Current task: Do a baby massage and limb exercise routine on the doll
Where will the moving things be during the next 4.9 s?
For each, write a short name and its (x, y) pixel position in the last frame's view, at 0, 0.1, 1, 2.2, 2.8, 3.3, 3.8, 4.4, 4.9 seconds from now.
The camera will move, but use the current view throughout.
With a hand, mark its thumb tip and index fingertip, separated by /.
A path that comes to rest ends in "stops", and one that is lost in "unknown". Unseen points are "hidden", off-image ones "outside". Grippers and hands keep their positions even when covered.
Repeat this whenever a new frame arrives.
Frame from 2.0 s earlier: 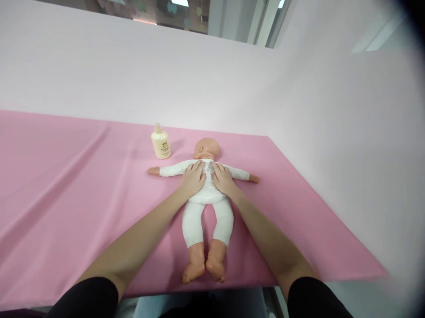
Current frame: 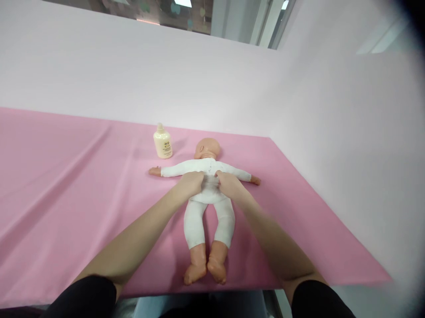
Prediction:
left hand: (200, 186)/(202, 179) (201, 184)/(202, 180) (199, 175)/(201, 173) (201, 172)/(202, 169) (215, 191)/(208, 185) unknown

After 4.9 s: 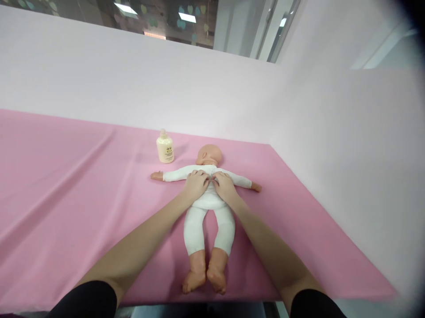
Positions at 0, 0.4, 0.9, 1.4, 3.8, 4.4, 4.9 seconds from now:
left hand: (208, 180)/(208, 180) (208, 179)/(208, 173) (208, 179)/(208, 173) (208, 179)/(208, 170) (199, 192)/(202, 193) unknown
right hand: (214, 180)/(210, 179) (214, 179)/(212, 171) (215, 180)/(213, 171) (215, 180)/(213, 169) (223, 189)/(215, 190) (220, 184)/(214, 181) (219, 180)/(215, 180)

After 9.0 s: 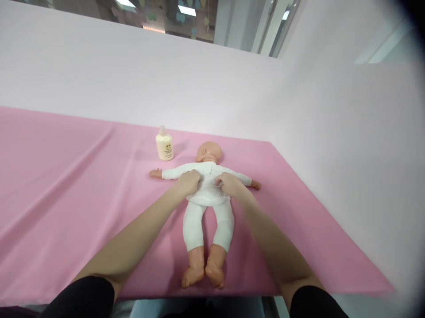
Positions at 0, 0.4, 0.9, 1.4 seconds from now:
left hand: (194, 184)/(196, 185) (195, 181)/(197, 182) (194, 179)/(199, 173) (194, 178)/(200, 175)
right hand: (225, 185)/(215, 186) (225, 183)/(217, 184) (223, 180)/(217, 175) (220, 178)/(215, 177)

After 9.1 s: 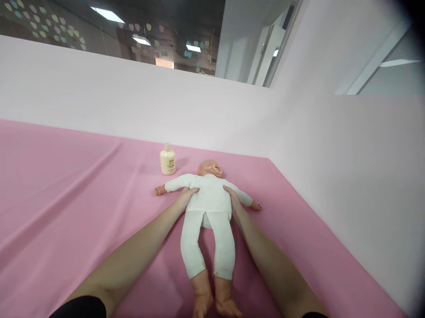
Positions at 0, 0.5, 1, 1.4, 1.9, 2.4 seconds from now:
left hand: (200, 189)/(196, 188) (200, 187)/(198, 190) (201, 187)/(201, 190) (199, 190)/(199, 194) (173, 145)/(169, 136) (218, 164)/(216, 156)

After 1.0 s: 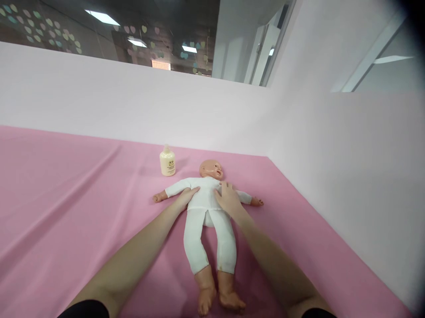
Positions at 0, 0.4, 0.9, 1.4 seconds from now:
left hand: (201, 188)/(202, 190) (199, 190)/(200, 194) (172, 146)/(169, 137) (218, 164)/(215, 156)
right hand: (216, 191)/(219, 185) (208, 195)/(211, 183) stops

